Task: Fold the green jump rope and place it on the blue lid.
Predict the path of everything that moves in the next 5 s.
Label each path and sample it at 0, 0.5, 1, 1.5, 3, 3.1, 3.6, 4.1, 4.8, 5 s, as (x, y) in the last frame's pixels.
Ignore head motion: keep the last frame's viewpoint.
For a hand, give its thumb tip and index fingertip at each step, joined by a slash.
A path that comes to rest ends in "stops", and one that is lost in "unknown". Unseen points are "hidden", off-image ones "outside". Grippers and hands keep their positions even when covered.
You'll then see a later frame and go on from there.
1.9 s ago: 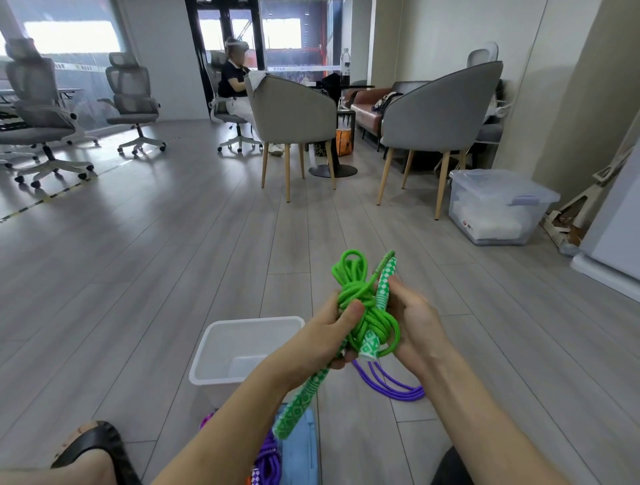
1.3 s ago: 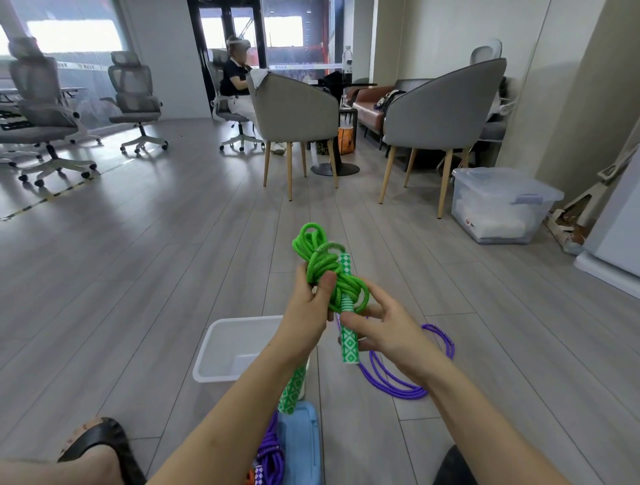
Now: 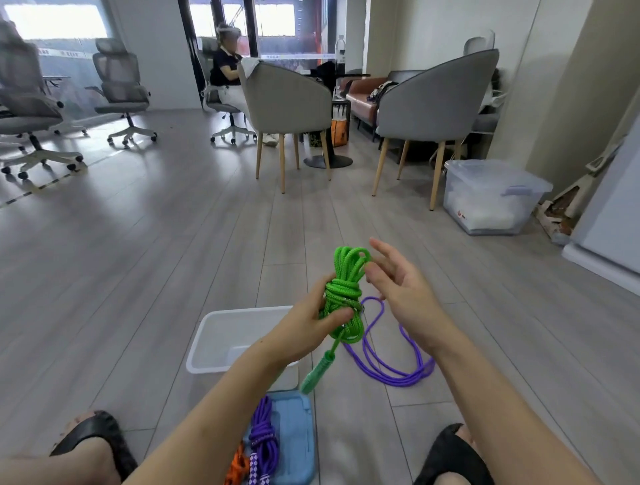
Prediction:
green jump rope: (345, 297) (355, 317) (355, 323) (361, 320) (338, 332) (326, 341) (300, 378) (291, 432) (283, 435) (300, 445)
left hand: (350, 309)/(348, 277) (348, 281)/(363, 293) (359, 299)/(372, 289) (358, 307)/(373, 301) (331, 309)/(335, 308) (317, 318)/(318, 324) (284, 366)/(289, 367) (256, 439)/(253, 423) (258, 442)/(255, 425) (266, 432)/(264, 421)
right hand: (365, 265)/(366, 242) (362, 280)/(355, 266) (358, 270)/(356, 274) (372, 262)/(367, 259) (344, 288)/(342, 286) (326, 314)/(326, 305) (308, 358)/(304, 352) (295, 420)/(296, 424) (287, 416)/(301, 419) (314, 410)/(318, 415)

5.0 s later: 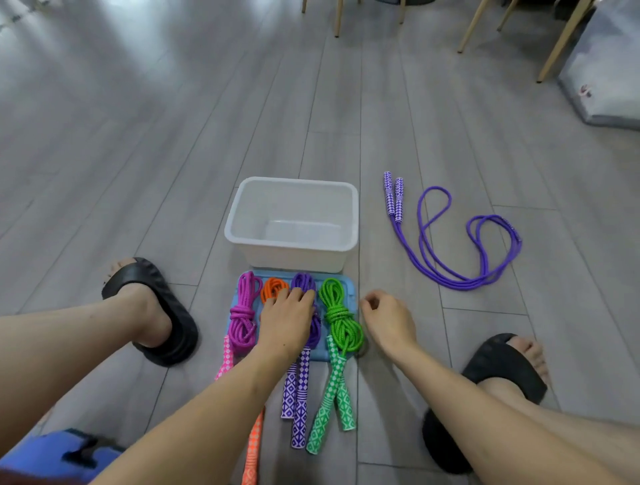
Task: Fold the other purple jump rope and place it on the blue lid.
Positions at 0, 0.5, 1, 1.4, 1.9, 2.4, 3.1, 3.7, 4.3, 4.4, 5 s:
purple jump rope: (452, 242) (455, 238) (457, 240) (469, 258) (488, 266) (471, 238) (444, 212) (415, 197) (459, 220) (462, 224) (451, 216)
left hand: (310, 310)/(308, 299) (360, 291)/(361, 279) (360, 289)/(365, 277) (409, 250)/(404, 232) (425, 202)/(442, 214) (429, 188)/(441, 185) (433, 178)/(449, 189) (407, 155)/(424, 169) (455, 201)/(456, 224) (459, 208)/(466, 237) (450, 195)/(452, 221)
right hand: (363, 299)/(366, 304) (424, 276)/(426, 271) (417, 272)/(420, 273) (457, 235)/(455, 239) (513, 184)/(508, 187) (522, 190)/(511, 181) (451, 206)/(453, 200) (476, 200)/(467, 198) (463, 221)/(472, 212) (462, 224)/(475, 214) (460, 212)/(470, 202)

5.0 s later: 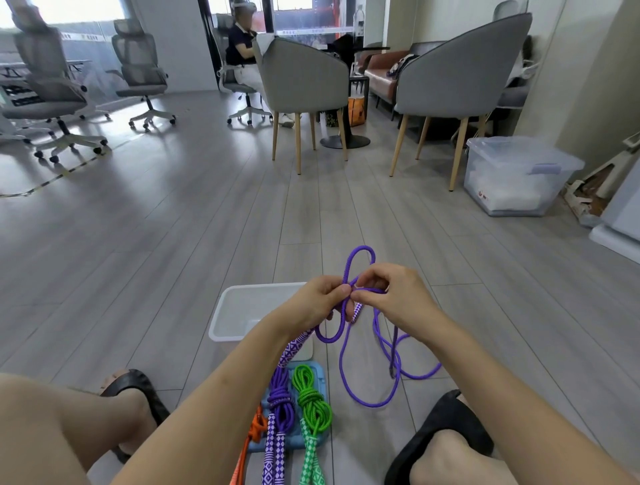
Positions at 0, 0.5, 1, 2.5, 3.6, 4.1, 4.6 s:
purple jump rope: (347, 297) (349, 300) (326, 283) (338, 285) (283, 258) (312, 267) (347, 295)
left hand: (347, 285)/(354, 301) (350, 290)/(359, 305) (325, 269)/(337, 276) (339, 265)/(362, 286) (274, 235)/(287, 239) (315, 249)/(325, 259) (359, 309)/(374, 290)
right hand: (353, 294)/(357, 287) (357, 289)/(359, 289) (389, 269)/(390, 287) (346, 279)/(337, 271) (360, 296)/(356, 304) (349, 292)/(341, 294) (348, 286)/(358, 281)

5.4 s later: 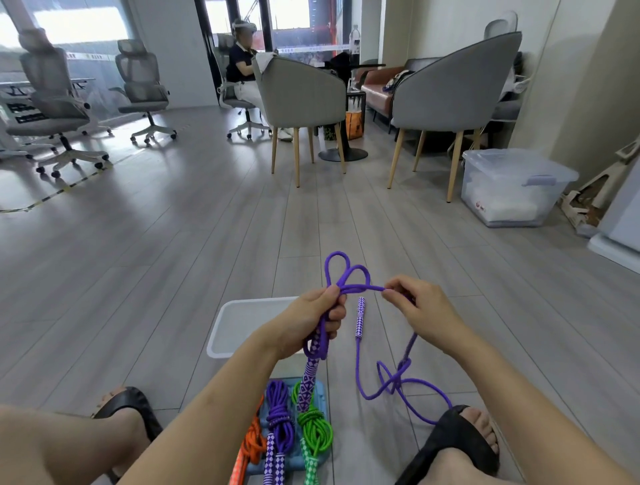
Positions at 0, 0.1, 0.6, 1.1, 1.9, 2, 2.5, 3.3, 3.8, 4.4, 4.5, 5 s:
purple jump rope: (333, 303) (323, 302) (330, 296) (334, 298) (263, 267) (277, 272) (336, 304) (281, 259) (316, 277) (312, 272) (310, 271) (334, 285)
left hand: (339, 287)/(345, 304) (329, 285)/(335, 298) (324, 277)/(337, 292) (337, 285)/(350, 292) (252, 240)/(266, 252) (273, 241)/(285, 260) (342, 284)/(352, 302) (283, 231)/(294, 245) (330, 256)/(333, 272) (324, 254)/(317, 265) (321, 253)/(316, 265) (339, 269)/(348, 279)
right hand: (383, 294)/(385, 297) (398, 290)/(403, 302) (367, 282)/(360, 273) (349, 295)/(347, 294) (362, 315)/(362, 324) (359, 310)/(356, 315) (349, 297)/(351, 298) (387, 352)/(386, 343) (344, 299)/(340, 297) (376, 281)/(374, 288) (379, 288)/(378, 293) (352, 277)/(342, 262)

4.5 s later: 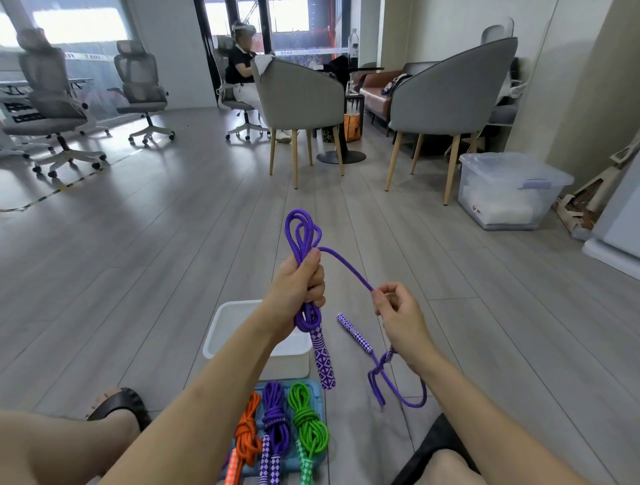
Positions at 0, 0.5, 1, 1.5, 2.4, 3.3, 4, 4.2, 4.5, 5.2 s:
purple jump rope: (306, 272) (330, 287) (288, 277) (265, 265) (325, 313) (232, 256) (311, 280) (315, 285) (314, 283) (335, 294)
left hand: (318, 254)/(312, 266) (335, 270)/(344, 280) (279, 254)/(294, 266) (258, 234)/(272, 251) (348, 309)/(341, 326) (236, 230)/(244, 243) (328, 263)/(326, 276) (333, 266)/(332, 280) (328, 259)/(328, 274) (348, 280)/(358, 285)
right hand: (375, 290)/(374, 294) (348, 279)/(339, 263) (328, 309)/(325, 310) (352, 310)/(351, 317) (350, 308)/(354, 303) (429, 300)/(410, 321) (387, 293)/(377, 292) (367, 293)/(359, 298) (375, 294)/(371, 303) (351, 281)/(361, 286)

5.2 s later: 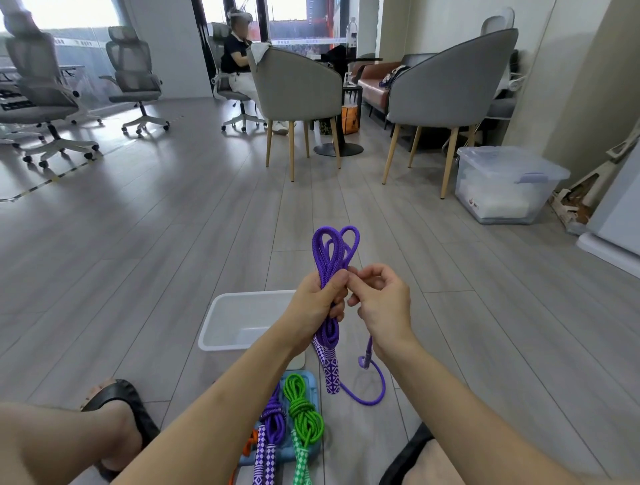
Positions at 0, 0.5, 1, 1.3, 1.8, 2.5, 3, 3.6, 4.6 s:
purple jump rope: (331, 285) (258, 260) (266, 261) (296, 278) (318, 290) (333, 339) (320, 276) (335, 279) (347, 261)
left hand: (344, 272)/(354, 277) (252, 238)/(264, 248) (276, 237)/(282, 250) (309, 259)/(313, 271) (339, 277)/(334, 292) (336, 352)/(323, 333) (340, 273)/(321, 263) (343, 257)/(340, 263) (346, 262)/(350, 273)
right hand: (347, 272)/(357, 277) (313, 317)/(310, 319) (328, 306)/(323, 309) (324, 299)/(322, 296) (334, 297)/(340, 301) (326, 301)/(337, 309) (340, 279)/(342, 289) (341, 274)/(332, 277) (363, 260)/(362, 270)

